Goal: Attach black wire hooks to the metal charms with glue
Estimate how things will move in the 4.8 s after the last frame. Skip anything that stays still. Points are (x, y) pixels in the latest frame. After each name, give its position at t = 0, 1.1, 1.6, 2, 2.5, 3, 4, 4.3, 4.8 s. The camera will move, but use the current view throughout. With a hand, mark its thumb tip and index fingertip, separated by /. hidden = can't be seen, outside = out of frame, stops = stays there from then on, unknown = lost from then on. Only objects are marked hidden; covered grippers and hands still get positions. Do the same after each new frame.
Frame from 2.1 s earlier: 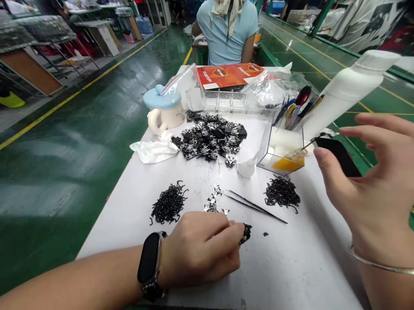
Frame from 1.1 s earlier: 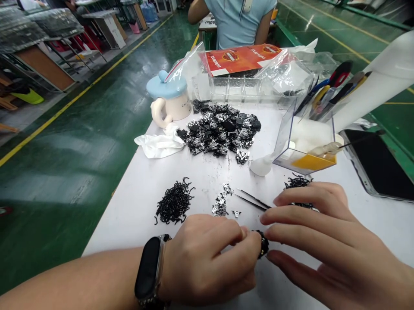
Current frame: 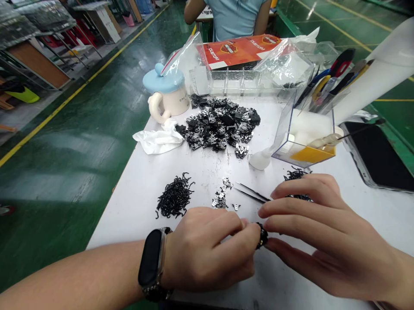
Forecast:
black and silver metal charm: (242, 151) (242, 151) (242, 151) (242, 151) (247, 163) (255, 182) (266, 224) stops
small translucent glue bottle: (260, 160) (260, 160) (260, 160) (260, 160) (280, 156) (330, 160) (400, 215) (383, 211) (379, 215)
left hand: (248, 243)/(260, 230) (254, 241)/(267, 223) (254, 248)/(268, 228) (226, 178)/(232, 163) (251, 155)/(246, 154) (266, 195)/(250, 172) (266, 223)/(274, 213) (271, 237)/(273, 214) (272, 237)/(273, 214)
right hand: (273, 235)/(265, 227) (267, 226)/(259, 223) unknown

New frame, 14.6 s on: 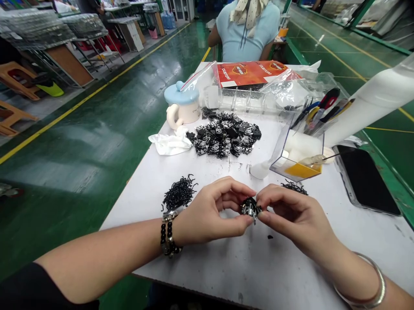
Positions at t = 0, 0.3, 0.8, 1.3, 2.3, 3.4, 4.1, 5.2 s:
black and silver metal charm: (250, 208) (251, 208) (252, 208) (254, 210) (254, 211) (254, 215) (253, 213) (256, 221)
left hand: (254, 224)/(257, 196) (257, 225)/(259, 200) (258, 226)/(257, 199) (259, 229)/(255, 201) (258, 231)/(256, 202) (260, 231)/(261, 205) (259, 233)/(261, 206) (255, 237)/(262, 210)
right hand: (259, 214)/(261, 210) (260, 213)/(262, 210) (262, 210)/(262, 214) (267, 212)/(268, 220) (270, 215)/(268, 221) (268, 219)/(269, 229) (267, 218)/(268, 229) (269, 227)/(269, 240)

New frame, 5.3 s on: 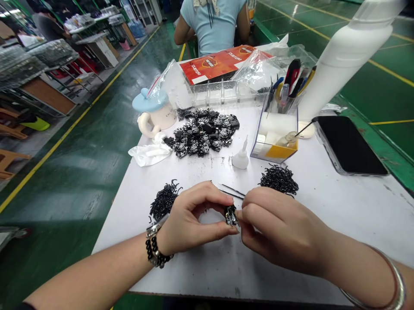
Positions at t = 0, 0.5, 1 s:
right hand: (244, 219)/(247, 229) (239, 215)/(243, 220) (234, 213)/(234, 213)

